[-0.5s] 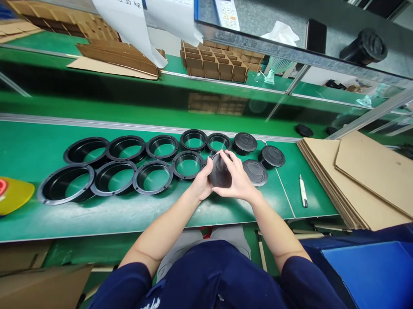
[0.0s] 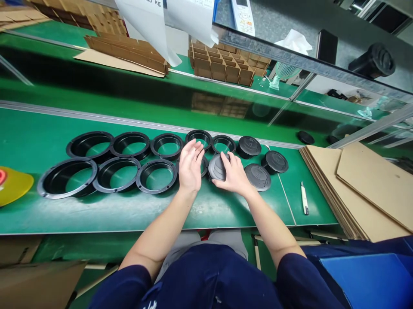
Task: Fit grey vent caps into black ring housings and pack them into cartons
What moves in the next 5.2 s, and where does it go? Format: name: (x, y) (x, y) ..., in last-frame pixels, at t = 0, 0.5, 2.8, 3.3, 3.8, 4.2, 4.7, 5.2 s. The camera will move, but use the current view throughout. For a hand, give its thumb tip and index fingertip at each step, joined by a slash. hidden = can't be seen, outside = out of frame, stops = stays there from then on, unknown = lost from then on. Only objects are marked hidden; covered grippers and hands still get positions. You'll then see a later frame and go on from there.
grey round vent cap: (219, 168) (223, 179) (244, 176) stops
left hand: (193, 149)/(195, 142) (196, 149)/(196, 146) (237, 171)/(248, 169) (237, 175)/(251, 166) (238, 174)/(249, 166) (233, 168)/(245, 155) unknown
right hand: (213, 184)/(221, 155) (208, 182)/(215, 161) (266, 180)/(261, 180) (266, 180)/(261, 180) (267, 180)/(261, 181) (265, 179)/(260, 180) stops

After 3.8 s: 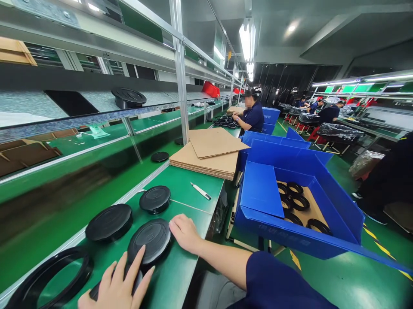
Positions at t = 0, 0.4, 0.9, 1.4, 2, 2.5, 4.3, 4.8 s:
left hand: (132, 273)/(136, 245) (117, 279)/(117, 245) unknown
right hand: (170, 224)/(168, 231) (168, 226)/(167, 232) (168, 227)/(167, 232) (166, 229)/(166, 228) (163, 231)/(163, 230) (165, 230)/(165, 232) (190, 184)/(194, 166) (161, 229)/(160, 230)

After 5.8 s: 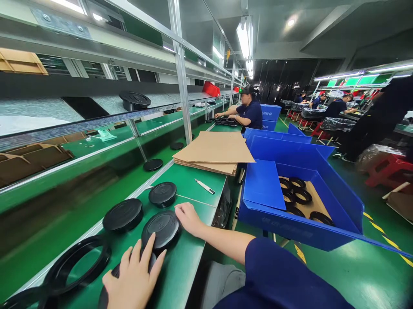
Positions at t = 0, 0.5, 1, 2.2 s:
flat cardboard sheet: (217, 148) (215, 147) (214, 148) (208, 149)
left hand: (157, 253)/(153, 234) (113, 268)/(120, 236) (158, 255)/(154, 237) (158, 255)/(154, 236)
right hand: (177, 208)/(173, 211) (228, 145)/(228, 146) (246, 152)/(246, 155) (221, 171)/(216, 165)

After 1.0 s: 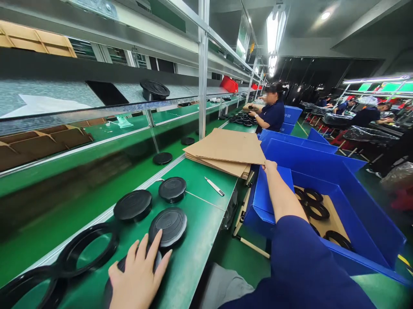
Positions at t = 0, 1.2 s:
right hand: (260, 155)/(260, 158) (231, 171)/(227, 164)

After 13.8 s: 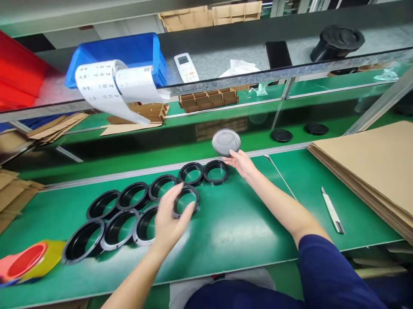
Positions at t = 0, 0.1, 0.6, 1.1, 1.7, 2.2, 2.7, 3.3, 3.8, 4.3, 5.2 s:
grey round vent cap: (226, 142) (220, 158) (217, 198) (225, 200) (221, 198) (219, 203) (211, 169) (232, 175) (239, 174) stops
black ring housing: (216, 172) (216, 172) (216, 172) (216, 172) (216, 172) (216, 172) (213, 174) (232, 180) (239, 179) stops
grey round vent cap: (281, 135) (281, 135) (281, 135) (281, 135) (281, 135) (281, 135) (281, 135) (281, 135) (281, 135) (262, 151) (214, 189)
left hand: (199, 198)/(186, 177) (203, 188)/(190, 167) (200, 183)/(220, 175) (205, 182)/(227, 178) (203, 182)/(223, 177) (210, 183)/(227, 183) (221, 192)/(229, 196) (224, 194)/(226, 194) (230, 193)/(223, 181) (223, 189)/(225, 186) (184, 184)/(204, 173)
right hand: (229, 151)/(229, 152) (223, 167)/(224, 169) (231, 190)/(224, 185) (243, 186)/(228, 186) (242, 194)/(227, 189) (222, 230)/(217, 190) (210, 184)/(212, 159) (230, 169)/(231, 157) (235, 162)/(234, 151) unknown

